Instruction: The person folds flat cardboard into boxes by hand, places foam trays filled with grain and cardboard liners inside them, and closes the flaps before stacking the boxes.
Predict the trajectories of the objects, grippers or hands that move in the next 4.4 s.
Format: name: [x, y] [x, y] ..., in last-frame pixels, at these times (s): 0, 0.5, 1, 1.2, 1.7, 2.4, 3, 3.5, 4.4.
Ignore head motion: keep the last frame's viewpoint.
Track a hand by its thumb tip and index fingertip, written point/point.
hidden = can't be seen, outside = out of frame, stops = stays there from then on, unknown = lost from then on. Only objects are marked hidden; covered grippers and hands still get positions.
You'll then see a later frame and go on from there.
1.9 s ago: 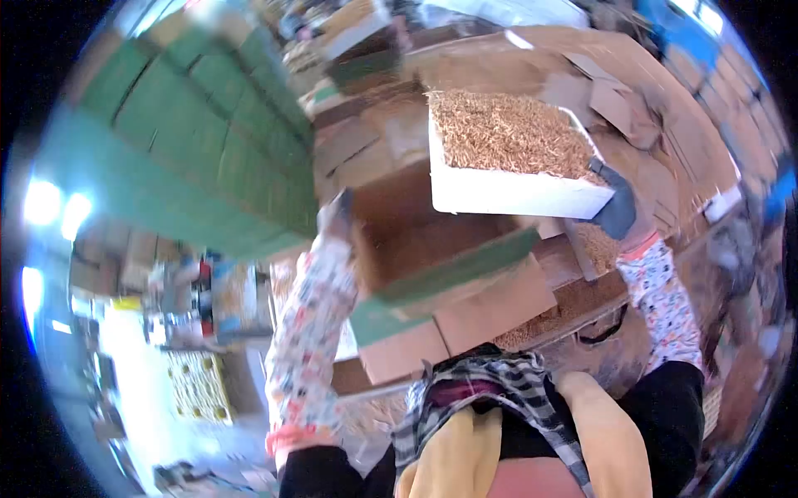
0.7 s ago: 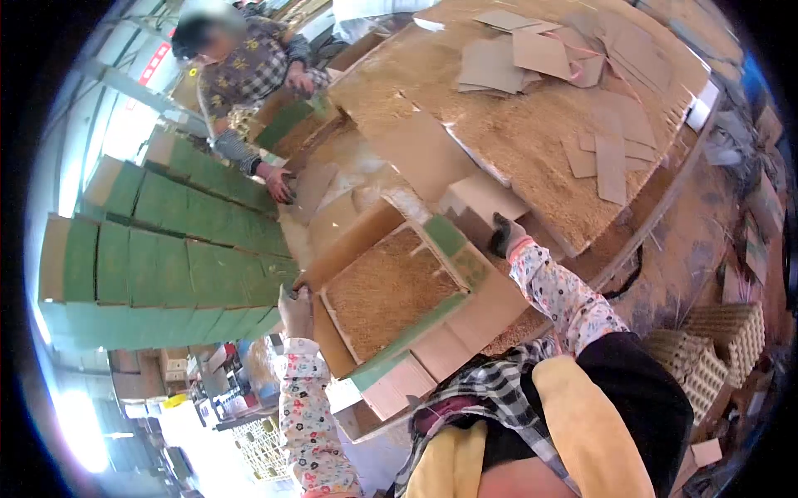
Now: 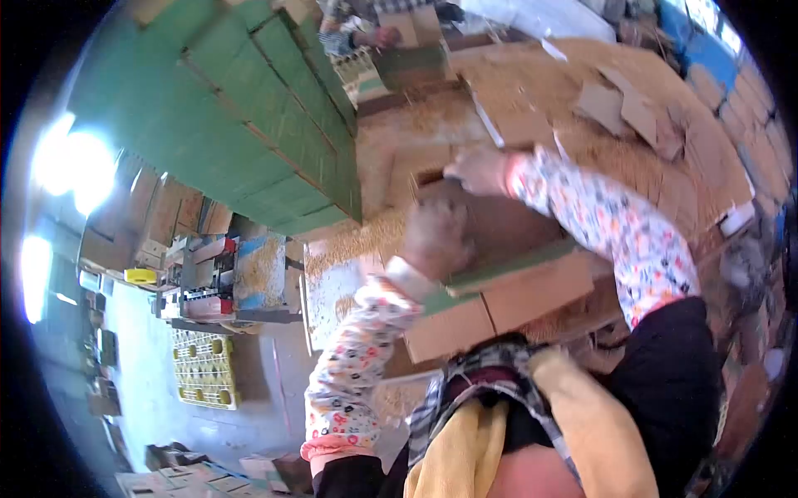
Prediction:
green and brown cardboard box: [493, 237] [495, 214] [426, 231] [350, 238] [308, 262] [315, 244] stops
green and brown cardboard box: [486, 311] [486, 311] [486, 311] [486, 311] [486, 311] [499, 254] [509, 210] [507, 233] [463, 254]
brown cardboard liner sheet: [499, 227] [496, 224] [397, 245] [366, 251] [310, 264] [314, 255] stops
left hand: [455, 232]/[449, 217] [435, 219]/[423, 219] [344, 262]/[341, 264] [324, 265]/[308, 270] [350, 325]/[341, 316] [401, 277]/[392, 249] [503, 249]/[476, 195] [453, 228]/[443, 223] [418, 213]/[414, 190]
right hand: [468, 187]/[449, 171] [552, 191]/[546, 177] [493, 245]/[490, 249] [414, 240]/[420, 243] [352, 231]/[356, 232] [631, 196]/[629, 183] [555, 178]/[561, 141] [597, 236]/[578, 197] [638, 253]/[637, 263]

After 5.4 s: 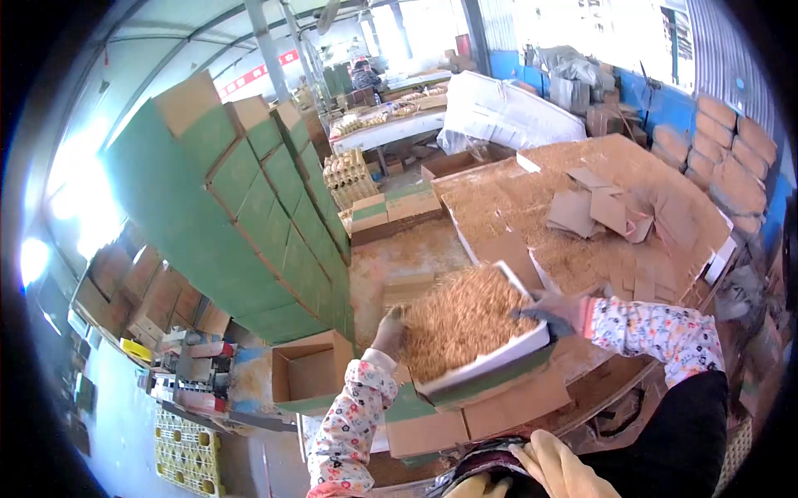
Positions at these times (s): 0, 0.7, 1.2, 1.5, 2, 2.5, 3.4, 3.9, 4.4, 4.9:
green and brown cardboard box: [480, 367] [469, 349] [471, 344] [471, 344] [471, 344] [467, 339] [330, 355] [296, 357] stops
green and brown cardboard box: [474, 413] [474, 413] [474, 413] [474, 413] [474, 413] [474, 413] [474, 413] [513, 386] [491, 363] [465, 332]
white foam tray of grain: [468, 326] [474, 344] [474, 344] [474, 344] hidden hidden hidden hidden hidden hidden
brown cardboard liner sheet: hidden [536, 323] [527, 262] [564, 275] [458, 341] [465, 345] [318, 354] [291, 357] stops
brown cardboard liner sheet: hidden hidden hidden [571, 260] [531, 266] [487, 272] stops
left hand: [409, 318]/[411, 305] [414, 333]/[400, 317] [481, 267]/[483, 234] [491, 262]/[487, 255] [452, 298]/[435, 256] [411, 331]/[402, 312] [278, 394]/[290, 392] [345, 426]/[342, 422] [394, 367]/[385, 360] [450, 379]/[451, 354]
right hand: [516, 319]/[511, 301] [552, 337]/[568, 329] [569, 257]/[564, 246] [616, 266]/[616, 264] [513, 352]/[501, 349] [517, 302]/[505, 290] [392, 338]/[390, 331] [420, 375]/[431, 345] [580, 281]/[573, 271] [483, 294]/[500, 257]

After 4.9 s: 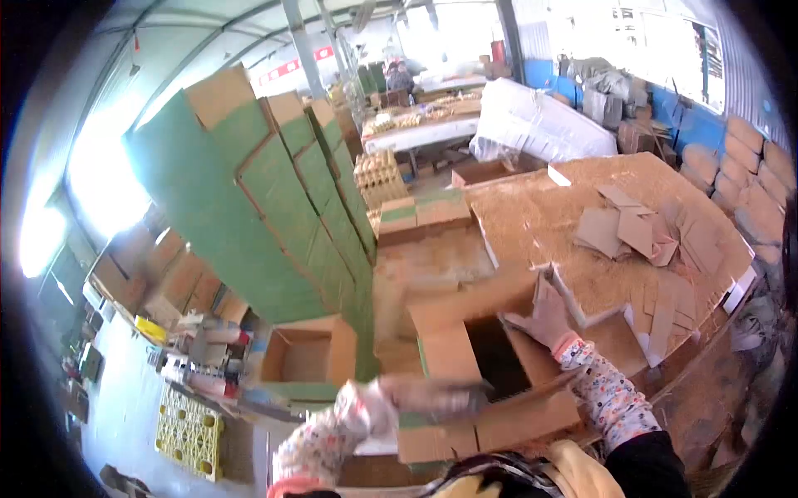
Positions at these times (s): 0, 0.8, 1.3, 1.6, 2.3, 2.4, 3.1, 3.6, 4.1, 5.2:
green and brown cardboard box: [486, 349] [511, 327] [462, 386] [462, 397] [478, 369] [486, 372] [494, 363] [479, 367] [492, 368] [476, 360]
white foam tray of grain: hidden hidden [593, 272] [588, 287] [545, 288] [524, 298] [490, 360] [487, 368] [487, 368] hidden
brown cardboard liner sheet: [517, 290] [517, 290] [517, 290] [517, 290] [517, 290] [517, 290] [517, 290] [521, 291] [463, 296] [471, 362]
left hand: [475, 409]/[478, 382] [455, 403]/[436, 374] [423, 349]/[417, 332] [426, 354]/[416, 338] [408, 321]/[413, 322] [410, 306]/[420, 311] [434, 332]/[431, 324] [436, 338]/[432, 328] [407, 311]/[401, 306] [419, 381]/[417, 381]
right hand: [516, 318]/[538, 280] [526, 355]/[524, 333] [568, 311]/[558, 306] [594, 303]/[608, 315] [597, 283]/[584, 278] [579, 281]/[569, 277] [531, 358]/[536, 341] [543, 299]/[556, 280] [530, 313]/[524, 305] [522, 355]/[514, 353]

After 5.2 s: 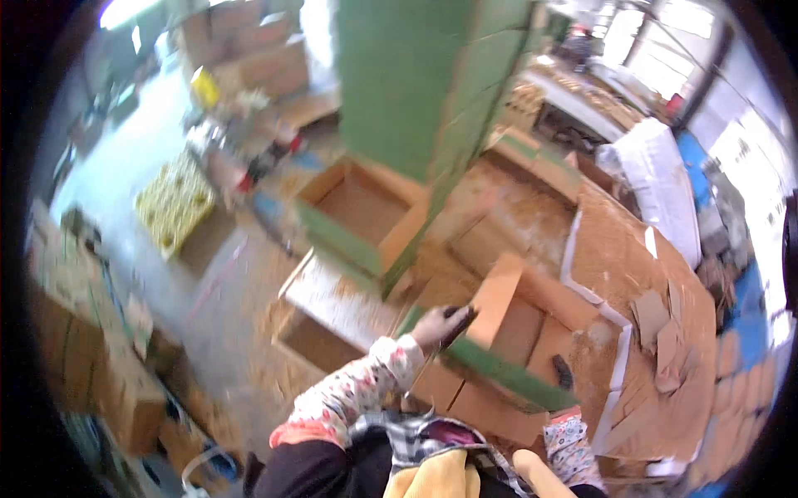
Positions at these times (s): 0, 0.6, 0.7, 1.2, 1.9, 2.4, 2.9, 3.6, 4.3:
green and brown cardboard box: [362, 214] [342, 219] [343, 215] [337, 255] stops
green and brown cardboard box: [517, 334] [456, 244] [444, 239] [356, 186] stops
green and brown cardboard box: [468, 396] [468, 396] [468, 396] [468, 396] [508, 352] [522, 337] [520, 351] [503, 342] [486, 346]
white foam tray of grain: hidden hidden hidden hidden hidden hidden hidden [654, 430] [630, 425]
brown cardboard liner sheet: [517, 334] [440, 229] [426, 229] [339, 175] [357, 189] stops
left hand: [466, 315]/[457, 311] [291, 214]/[308, 213] [296, 217]/[309, 216] [286, 223]/[289, 217] [444, 359]/[445, 318] [517, 383]/[523, 365] [506, 328]/[485, 281] [503, 298]/[504, 268] [493, 293]/[500, 271]
right hand: [552, 361]/[544, 352] [463, 290]/[457, 277] [464, 292]/[459, 278] [403, 216]/[407, 214] [620, 418]/[616, 408] [603, 320]/[618, 307] [591, 370]/[605, 336] [588, 352]/[592, 337] [617, 450]/[615, 449]

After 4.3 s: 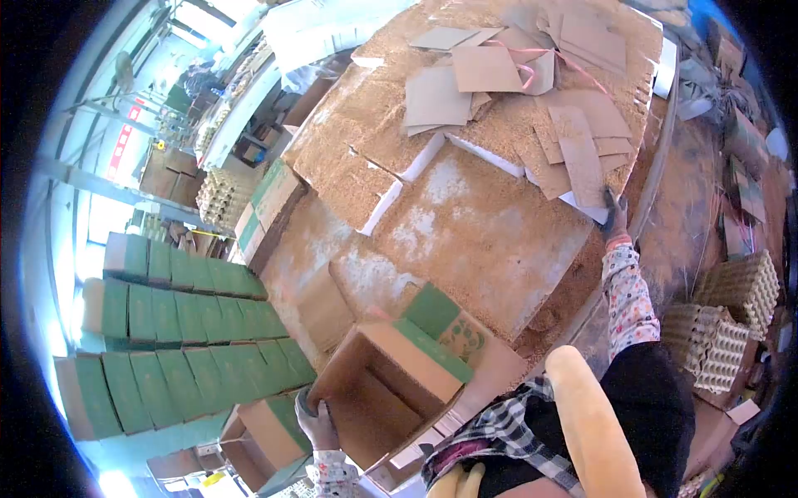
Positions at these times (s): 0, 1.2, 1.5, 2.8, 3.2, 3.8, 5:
green and brown cardboard box: [262, 444] [262, 444] [262, 444] [262, 444] [262, 444] [267, 459] outside
green and brown cardboard box: [387, 392] [412, 407] [397, 419] [386, 394] [400, 393] [285, 385] [244, 455]
white foam tray of grain: [574, 181] [378, 452] [355, 495] hidden hidden hidden hidden
long cardboard strip: [577, 156] [403, 313] [399, 348] [520, 149] stops
brown cardboard liner sheet: [549, 162] [388, 385] [377, 427] [391, 392] [401, 395] [281, 378] [232, 479]
brown cardboard liner sheet: hidden [428, 197] [420, 240] [601, 113] stops
left hand: [322, 404]/[306, 391] [300, 412]/[312, 398] [317, 435]/[313, 422] [422, 428]/[386, 397] [359, 423]/[350, 412] outside/[270, 496] [282, 483]/[277, 475]
right hand: [610, 193]/[608, 188] [439, 390]/[436, 384] [416, 415]/[420, 379] [427, 408]/[408, 377] [435, 354]/[426, 319] [349, 429]/[342, 405] outside/[250, 486]

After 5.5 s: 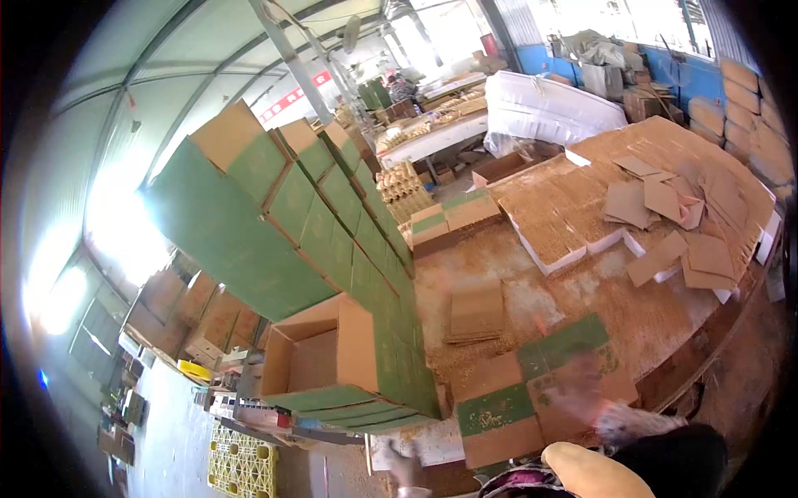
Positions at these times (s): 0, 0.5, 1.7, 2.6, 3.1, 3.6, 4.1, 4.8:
green and brown cardboard box: [536, 392] [552, 355] [549, 347] [527, 362] [539, 347] [548, 347] [532, 320] [553, 337]
green and brown cardboard box: hidden [614, 410] [587, 379] [553, 401] [563, 407] stops
left hand: [411, 442]/[388, 438] [498, 390]/[486, 371] [473, 369]/[460, 360] [468, 397]/[453, 395] [467, 395]/[453, 393] [460, 368]/[462, 375] [445, 319]/[452, 325] [572, 384]/[554, 374]
right hand: [548, 397]/[561, 365] [640, 318]/[641, 302] [652, 339]/[660, 315] [585, 368]/[583, 362] [576, 408]/[572, 379] [616, 273]/[625, 260] [621, 273]/[628, 256] [572, 297]/[586, 258]

